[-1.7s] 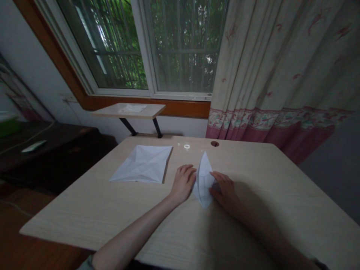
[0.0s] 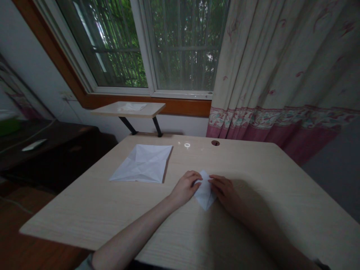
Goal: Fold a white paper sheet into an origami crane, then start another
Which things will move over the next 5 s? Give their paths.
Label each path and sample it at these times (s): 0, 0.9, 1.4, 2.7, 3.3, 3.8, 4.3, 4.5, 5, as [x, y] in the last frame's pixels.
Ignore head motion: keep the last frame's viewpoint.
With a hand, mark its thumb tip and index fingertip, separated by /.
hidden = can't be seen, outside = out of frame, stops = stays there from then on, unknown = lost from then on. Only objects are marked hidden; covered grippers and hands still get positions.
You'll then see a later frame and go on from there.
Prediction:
left hand: [200, 183]/[204, 181] [206, 206]/[205, 185] [208, 205]/[199, 187] [194, 184]/[199, 177] [197, 179]/[196, 178] [194, 183]/[199, 180] [203, 194]/[199, 181] [206, 201]/[199, 181] [200, 189]/[197, 175]
right hand: [215, 187]/[207, 183] [217, 189]/[208, 184] [212, 196]/[207, 182] [216, 189]/[209, 181] [216, 186]/[210, 180] [220, 188]/[212, 173] [219, 192]/[204, 183] [218, 191]/[205, 182] [216, 190]/[205, 181]

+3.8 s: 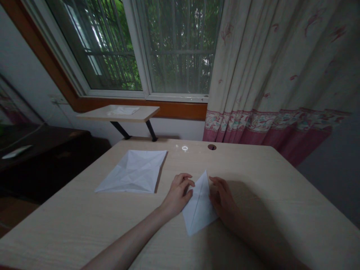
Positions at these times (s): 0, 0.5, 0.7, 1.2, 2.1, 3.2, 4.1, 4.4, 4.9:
folded white origami paper: [200, 204] [200, 205] [200, 204] [199, 200] [197, 193] [198, 194] [199, 198] stops
left hand: [190, 191]/[195, 188] [200, 203]/[195, 188] [202, 212]/[195, 189] [196, 197]/[193, 183] [192, 199]/[199, 192] [196, 194]/[197, 198] [200, 198]/[196, 196] [199, 198]/[197, 196] [198, 196]/[198, 197]
right hand: [217, 196]/[209, 180] [216, 200]/[200, 191] [216, 200]/[201, 190] [213, 199]/[202, 188] [212, 200]/[203, 194] [214, 198]/[206, 197] [212, 197]/[208, 198] [213, 197]/[208, 196] [221, 199]/[206, 194]

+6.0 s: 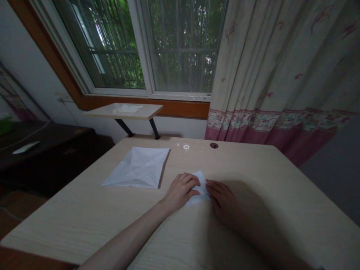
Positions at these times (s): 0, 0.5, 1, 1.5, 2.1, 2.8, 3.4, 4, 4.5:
left hand: [200, 194]/[199, 187] [197, 190]/[197, 188] [204, 202]/[195, 191] [199, 199]/[195, 193] [196, 186]/[199, 184] [200, 192]/[203, 186] [202, 196]/[206, 188] [201, 196]/[205, 188] [198, 194]/[206, 188]
right hand: [217, 196]/[204, 187] [217, 196]/[205, 188] [219, 198]/[206, 193] [218, 194]/[206, 194] [218, 194]/[205, 188] [215, 194]/[206, 194] [214, 193]/[209, 195] [215, 191]/[211, 192] [221, 193]/[211, 191]

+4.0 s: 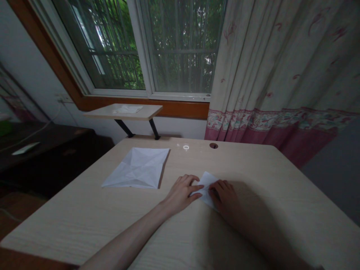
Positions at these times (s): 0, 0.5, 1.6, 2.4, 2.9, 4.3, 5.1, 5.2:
folded white origami paper: [206, 189] [207, 190] [206, 185] [206, 186] [207, 185] [210, 182] [206, 184] [205, 184]
left hand: [201, 196]/[205, 188] [198, 194]/[205, 188] [200, 198]/[200, 196] [193, 192]/[201, 191] [197, 192]/[203, 193] [198, 184]/[197, 181] [198, 185]/[203, 181] [198, 186]/[202, 181]
right hand: [215, 191]/[210, 192] [221, 193]/[211, 191] [217, 200]/[202, 192] [216, 196]/[204, 189] [218, 193]/[207, 189] [222, 193]/[223, 179] [216, 190]/[208, 186] [215, 190]/[207, 185]

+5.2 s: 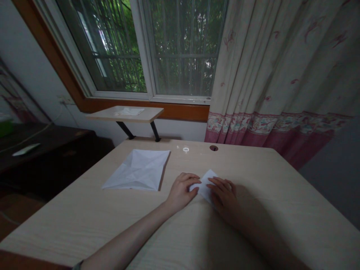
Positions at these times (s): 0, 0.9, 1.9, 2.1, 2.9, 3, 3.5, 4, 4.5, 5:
left hand: [198, 188]/[202, 183] [196, 189]/[204, 190] [201, 194]/[203, 181] [198, 191]/[199, 180] [200, 191]/[203, 180] [203, 198]/[204, 180] [205, 214]/[205, 179] [205, 213]/[205, 179] [200, 199]/[204, 179] [203, 200]/[201, 188]

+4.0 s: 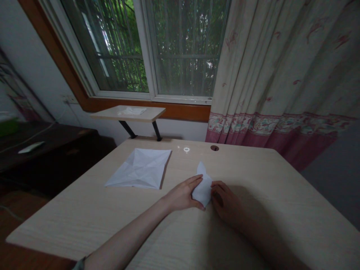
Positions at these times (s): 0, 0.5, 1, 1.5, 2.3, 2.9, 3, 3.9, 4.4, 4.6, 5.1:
folded white origami paper: [203, 188] [204, 187] [205, 185] [205, 185] [203, 184] [203, 183] [203, 183] [204, 182] [201, 179] stops
left hand: [205, 212]/[205, 178] [201, 198]/[205, 178] [203, 199]/[202, 187] [204, 200]/[206, 183] [202, 200]/[202, 176] [201, 200]/[199, 178] [201, 200]/[197, 179] [203, 199]/[199, 174] [201, 198]/[199, 172] [202, 197]/[200, 172] [202, 191]/[201, 171]
right hand: [215, 195]/[209, 193] [216, 191]/[212, 189] [218, 187]/[214, 185] [217, 191]/[212, 190] [217, 190]/[211, 180] [215, 189]/[211, 176] [215, 189]/[211, 176] [216, 189]/[212, 178] [214, 192]/[210, 177] [212, 193]/[208, 176] [210, 197]/[203, 182]

